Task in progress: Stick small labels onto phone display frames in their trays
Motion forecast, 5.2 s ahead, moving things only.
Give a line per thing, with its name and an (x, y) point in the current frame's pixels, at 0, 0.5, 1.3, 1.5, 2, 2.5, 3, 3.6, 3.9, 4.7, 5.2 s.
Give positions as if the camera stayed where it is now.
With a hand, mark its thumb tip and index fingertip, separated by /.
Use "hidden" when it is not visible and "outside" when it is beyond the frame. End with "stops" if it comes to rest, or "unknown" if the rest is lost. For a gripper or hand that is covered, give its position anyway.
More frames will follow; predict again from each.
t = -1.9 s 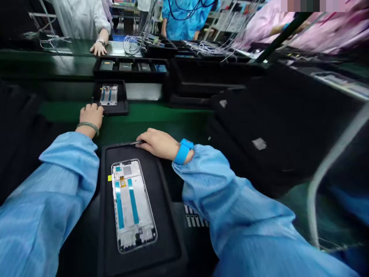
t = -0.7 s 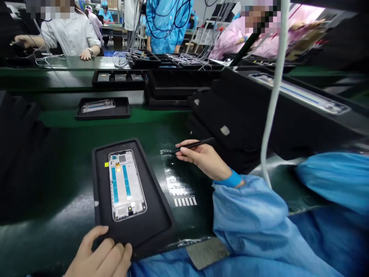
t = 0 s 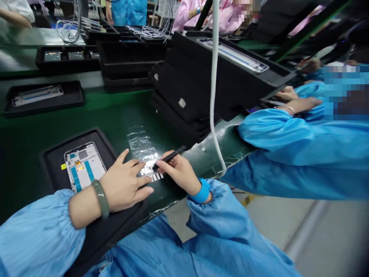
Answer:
black tweezers: (171, 156) (168, 156) (175, 154) (181, 153) (190, 157) (183, 153) (180, 144) (176, 128) (128, 131) (85, 132) (86, 134)
black tray with phone display frame: (86, 175) (86, 175) (86, 175) (86, 175) (86, 175) (86, 175) (86, 175) (86, 175) (86, 175) (102, 187) (101, 187)
clear film sheet with small labels: (144, 154) (143, 154) (145, 150) (149, 150) (151, 149) (149, 147) (152, 147) (151, 144) (125, 129) stops
small white label: hidden hidden hidden hidden hidden hidden hidden (154, 138) (100, 156) (67, 155) (69, 154)
left hand: (153, 190)/(154, 179) (154, 189)/(153, 180) (155, 177)/(153, 160) (154, 174)/(155, 165) (157, 165)/(156, 168) (155, 166)/(159, 166) (163, 179)/(160, 146) (158, 166)/(157, 153) (110, 155)/(113, 159) (77, 180)/(75, 165) (76, 180)/(75, 165)
right hand: (157, 162)/(162, 161) (154, 162)/(159, 160) (164, 154)/(167, 154) (169, 153)/(171, 154) (177, 156)/(179, 157) (171, 151)/(173, 152) (171, 141)/(174, 141) (166, 127)/(166, 129) (109, 140)/(115, 135) (66, 142)/(78, 139) (69, 144)/(78, 142)

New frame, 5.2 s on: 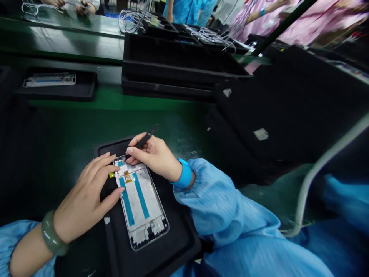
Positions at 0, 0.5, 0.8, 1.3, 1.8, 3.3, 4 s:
left hand: (119, 187)/(120, 170) (118, 186)/(125, 164) (119, 183)/(125, 164) (119, 183)/(124, 162) stops
right hand: (125, 149)/(131, 146) (124, 151)/(129, 147) (129, 146)/(133, 144) (126, 147)/(127, 139) (124, 151)/(125, 147) stops

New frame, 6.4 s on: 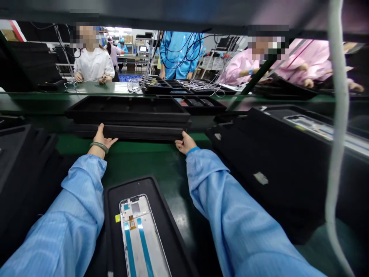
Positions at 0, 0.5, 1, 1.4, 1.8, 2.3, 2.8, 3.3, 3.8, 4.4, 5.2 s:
black tweezers: hidden (161, 120) (138, 111) (137, 167) (149, 147) (152, 125) (173, 133) (259, 230) (245, 237) (241, 238) (155, 202)
black tray with phone display frame: hidden hidden hidden hidden outside outside (129, 252) (129, 275) (139, 276) (139, 276) outside
black tray with phone display frame: (147, 235) (147, 235) (147, 235) (147, 243) (143, 208) (124, 139) (117, 140) stops
stack of large black trays: (131, 119) (115, 108) (106, 105) (103, 119) stops
clear film sheet with small labels: hidden hidden hidden hidden hidden hidden (197, 208) (197, 208) (190, 204) (186, 202) (187, 190)
small white label: hidden hidden hidden hidden hidden hidden hidden hidden hidden (215, 246) (130, 221)
left hand: (104, 128)/(106, 130) (102, 124)/(99, 123) (104, 135)/(99, 131) (98, 145)/(94, 140) unknown
right hand: (178, 129)/(174, 131) (155, 116)/(154, 118) (135, 110)/(134, 109) (138, 178)/(135, 170) (145, 160)/(146, 158) (151, 130)/(152, 133) (168, 143)/(169, 145) (241, 224)/(240, 222) (224, 231)/(227, 230) (226, 232)/(228, 232) (137, 210)/(141, 203)

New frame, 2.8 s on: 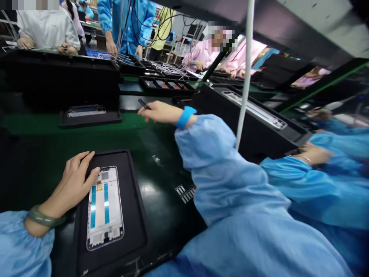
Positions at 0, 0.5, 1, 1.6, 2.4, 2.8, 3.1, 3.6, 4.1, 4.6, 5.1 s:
black tweezers: (145, 105) (202, 171) (194, 178) (191, 179) (129, 162) (121, 167) (120, 168) (119, 169) (119, 162) (117, 166) (116, 168)
black tray with phone display frame: (110, 209) (112, 225) (118, 220) (118, 220) (121, 228) (124, 226) (123, 226) (124, 223) stops
clear film sheet with small labels: (164, 168) (164, 168) (161, 167) (158, 167) (157, 157) stops
small white label: hidden hidden hidden (175, 188) (108, 179) (103, 182) (103, 181) (103, 181) hidden hidden hidden
left hand: (97, 170)/(94, 153) (98, 166)/(87, 152) (173, 221)/(175, 199) (170, 213)/(174, 199) (102, 205)/(101, 186) (102, 207)/(101, 190) (102, 206)/(101, 190) (100, 204)/(105, 187) stops
right hand: (141, 115)/(142, 118) (192, 169)/(192, 170) (181, 177)/(183, 177) (182, 177)/(184, 178) (113, 168)/(117, 166) (105, 171)/(111, 170) (105, 174)/(111, 171) (107, 174)/(110, 173) (107, 168)/(110, 165) (106, 172)/(107, 169) (107, 173)/(108, 171)

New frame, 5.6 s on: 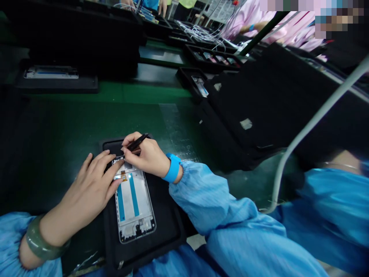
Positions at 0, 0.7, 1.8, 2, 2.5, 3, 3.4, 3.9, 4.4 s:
black tweezers: (135, 144) (135, 148) (131, 145) (135, 143) (147, 126) (147, 92) (148, 74) hidden hidden
black tray with phone display frame: (140, 200) (140, 199) (140, 200) (140, 199) (140, 199) (124, 129) (68, 80) stops
black tray with phone display frame: (195, 83) (195, 83) (195, 83) (195, 83) (195, 83) (195, 83) (195, 83) (187, 72) (180, 64)
left hand: (119, 180)/(122, 162) (120, 182)/(122, 162) (120, 182)/(122, 161) (119, 182)/(122, 161) (118, 179)/(123, 163) (101, 162)/(99, 142) (106, 167)/(104, 149) (106, 107)/(102, 106) (93, 106)/(88, 98)
right hand: (125, 150)/(123, 146) (124, 151)/(123, 150) (122, 150)/(121, 149) (124, 149)/(124, 148) (138, 132)/(134, 130) (146, 98)/(148, 97) (148, 81)/(150, 83) unknown

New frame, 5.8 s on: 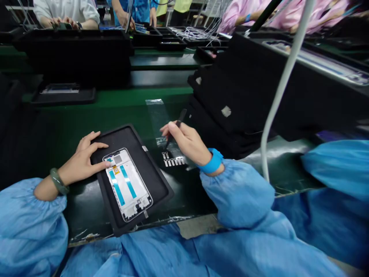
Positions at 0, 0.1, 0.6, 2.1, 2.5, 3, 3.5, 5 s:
black tweezers: (175, 129) (157, 125) (122, 138) (121, 140) (117, 153) (119, 145) (118, 141) (185, 147)
left hand: (109, 161)/(107, 145) (110, 163)/(108, 149) (110, 164)/(109, 149) (106, 161)/(108, 153) (106, 160)/(109, 153) (108, 161)/(109, 154) (107, 159)/(109, 155) (172, 175)/(172, 164)
right hand: (166, 125)/(163, 136) (149, 122)/(147, 134) (109, 145)/(113, 143) (108, 147)/(110, 144) (107, 157)/(107, 154) (108, 152)/(108, 148) (109, 150)/(108, 146) (171, 146)/(176, 149)

